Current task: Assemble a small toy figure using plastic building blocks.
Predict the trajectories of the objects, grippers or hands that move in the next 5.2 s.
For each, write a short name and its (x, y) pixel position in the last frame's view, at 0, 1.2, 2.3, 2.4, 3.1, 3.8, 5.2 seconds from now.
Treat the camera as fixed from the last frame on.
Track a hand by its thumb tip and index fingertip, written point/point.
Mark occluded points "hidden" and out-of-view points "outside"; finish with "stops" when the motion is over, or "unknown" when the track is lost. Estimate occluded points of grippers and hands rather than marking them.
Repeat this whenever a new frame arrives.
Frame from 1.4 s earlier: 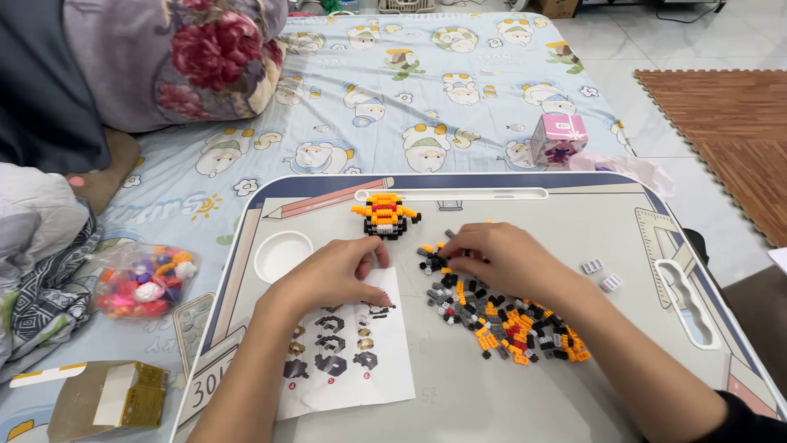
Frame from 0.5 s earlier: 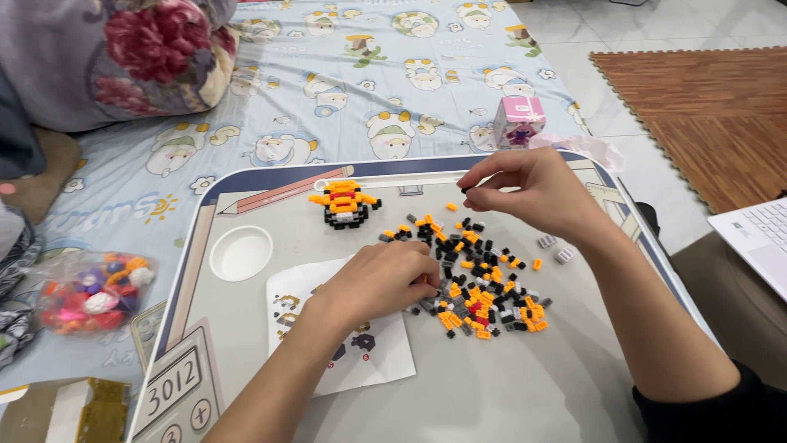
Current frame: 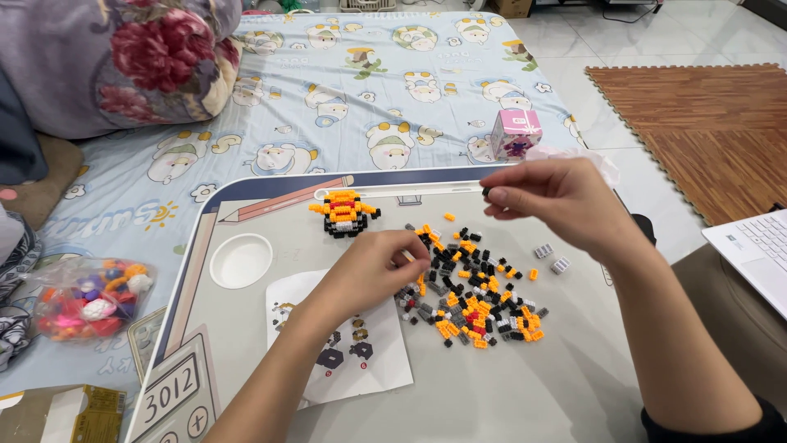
small black brick piece: (486, 193) (426, 233) hidden hidden hidden hidden (437, 226)
left hand: (422, 265)/(427, 262) (427, 248)/(427, 236) (406, 223)/(410, 214) (406, 223)/(410, 214) (423, 224)/(425, 222) (429, 228)/(430, 217) (433, 234)/(432, 223)
right hand: (492, 200)/(486, 183) (432, 239)/(426, 230) (455, 277)/(450, 280) (462, 285)/(455, 288) (441, 306)/(444, 311) (448, 223)/(446, 209) (443, 217)/(436, 220)

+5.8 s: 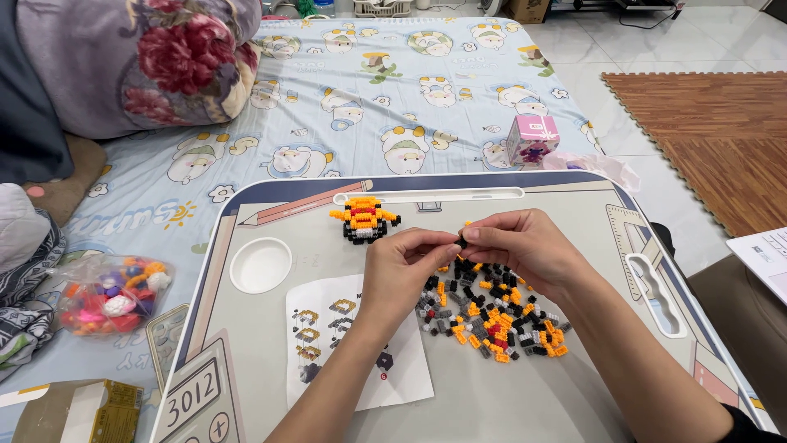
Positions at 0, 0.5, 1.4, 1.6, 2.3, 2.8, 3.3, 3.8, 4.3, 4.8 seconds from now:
small black brick piece: (461, 241) (464, 244) (461, 246) (462, 246) (462, 246) (390, 223) (325, 202) (336, 203) (324, 204) (330, 206)
left hand: (456, 251)/(455, 237) (459, 251)/(458, 240) (468, 254)/(454, 251) (464, 254)/(460, 255) (459, 242)/(460, 245) (430, 215)/(425, 207) (324, 203)/(326, 191) (336, 204)/(337, 194) (322, 207)/(323, 196) (327, 207)/(330, 197)
right hand: (468, 235)/(460, 233) (468, 237)/(465, 233) (472, 253)/(466, 246) (472, 254)/(465, 240) (473, 258)/(464, 233) (450, 243)/(446, 215) (365, 227)/(360, 176) (367, 227)/(360, 185) stops

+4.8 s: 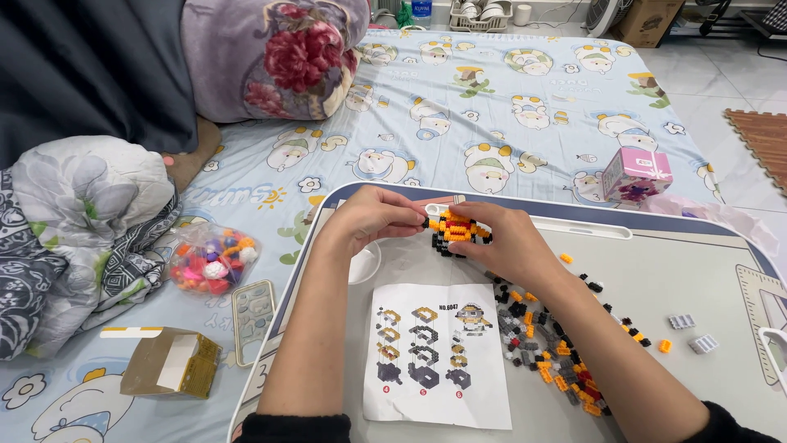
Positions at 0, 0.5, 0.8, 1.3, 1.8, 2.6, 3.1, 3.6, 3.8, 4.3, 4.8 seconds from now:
left hand: (423, 224)/(425, 213) (430, 222)/(427, 215) (430, 221)/(427, 215) (428, 221)/(426, 214) (428, 223)/(426, 215) (422, 224)/(427, 218) (420, 222)/(425, 219) (423, 224)/(426, 221) (423, 224)/(426, 221) (426, 227)/(427, 228) (420, 238)/(422, 234)

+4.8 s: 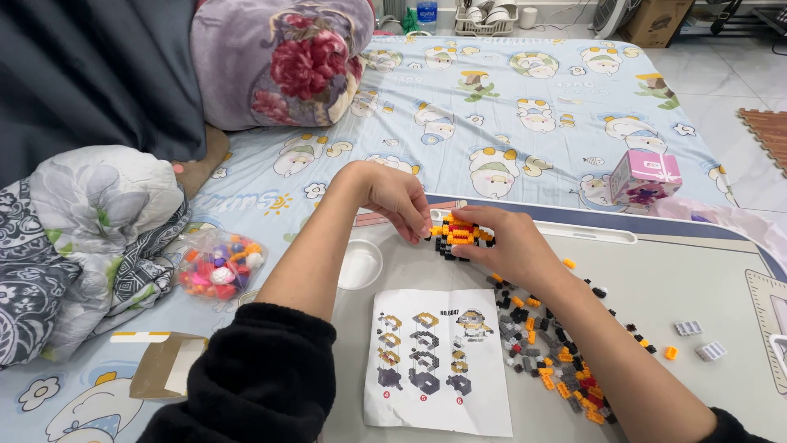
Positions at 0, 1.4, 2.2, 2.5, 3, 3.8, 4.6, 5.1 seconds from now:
small black brick piece: (428, 235) (426, 223) (426, 228) (430, 291) (432, 293) (427, 232) (427, 284) (428, 255)
small orange brick: hidden hidden hidden (427, 286) (431, 288) (432, 229) (427, 276) (432, 252)
left hand: (426, 240)/(427, 236) (431, 223)/(430, 224) (438, 227)/(437, 230) (439, 229)/(437, 230) (427, 299)/(437, 286) (429, 223)/(436, 218) (428, 271)/(426, 260) (428, 244)/(437, 230)
right hand: (459, 250)/(458, 210) (454, 248)/(439, 220) (452, 249)/(443, 207) (455, 254)/(455, 207) (455, 251)/(456, 211) stops

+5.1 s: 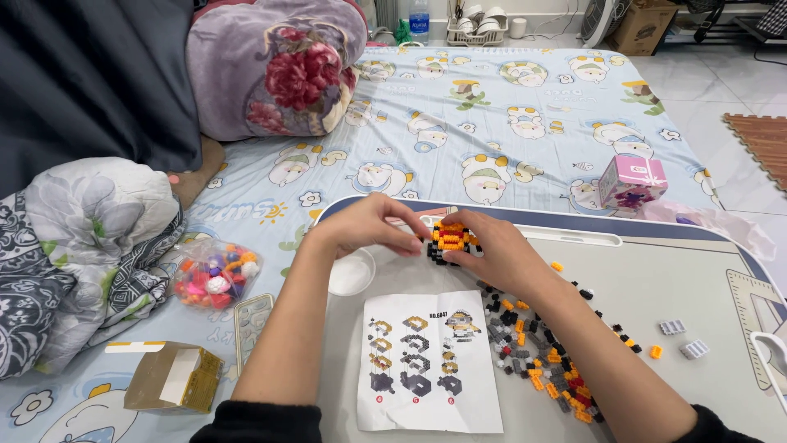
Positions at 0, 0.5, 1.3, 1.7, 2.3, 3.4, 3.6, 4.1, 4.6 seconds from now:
orange and black block figure: (451, 241) (451, 240) (451, 240) (450, 239) (451, 239) (452, 240) (452, 240) (457, 253) (462, 257)
small black brick piece: (418, 261) (419, 233) (421, 230) (421, 229) (421, 230) hidden hidden hidden hidden
small orange brick: (423, 257) (427, 233) (428, 234) (429, 233) hidden hidden hidden (435, 234) (435, 240)
left hand: (417, 250)/(426, 235) (413, 246)/(423, 225) (426, 235)/(430, 225) (429, 233)/(428, 223) (423, 230)/(424, 224) (429, 232)/(430, 230) (433, 231)/(423, 237) (431, 240)/(436, 227) (437, 250)/(438, 243)
right hand: (448, 256)/(446, 222) (448, 256)/(448, 223) (448, 256)/(446, 222) (447, 257)/(445, 222) (447, 256)/(445, 222) (447, 257)/(446, 223) (448, 257)/(446, 221) (452, 261)/(447, 231) (462, 261)/(452, 238)

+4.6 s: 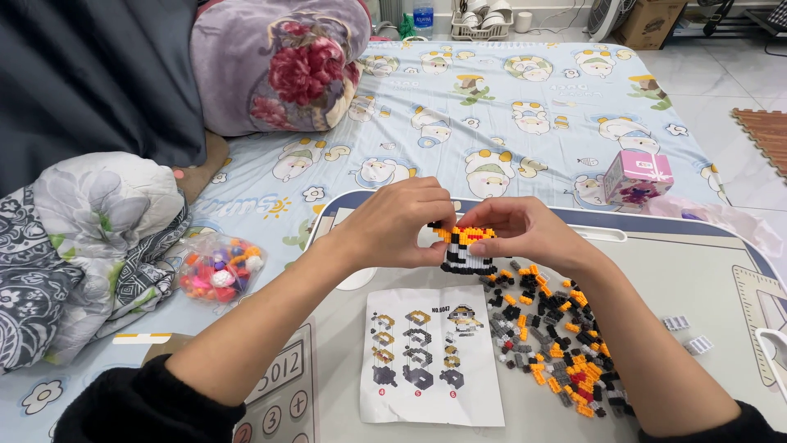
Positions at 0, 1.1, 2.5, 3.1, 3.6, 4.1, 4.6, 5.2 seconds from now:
orange and black block figure: (467, 249) (475, 239) (472, 237) (469, 237) (470, 233) (472, 231) (469, 229) (476, 241)
small black brick piece: hidden hidden (429, 228) (439, 263) stops
small orange brick: (440, 231) (447, 221) (435, 223) (433, 264) stops
left hand: (442, 242)/(443, 234) (464, 260)/(469, 214) (447, 242)/(452, 200) (438, 231)/(444, 231) (452, 218)/(450, 234) (452, 215)/(451, 230) (456, 216)/(450, 233) (462, 232)/(455, 244)
right hand: (467, 253)/(457, 230) (478, 247)/(467, 215) (476, 252)/(468, 220) (472, 260)/(462, 224) (470, 253)/(464, 217) (472, 251)/(469, 214) (467, 248)/(464, 213) (469, 238)/(462, 217)

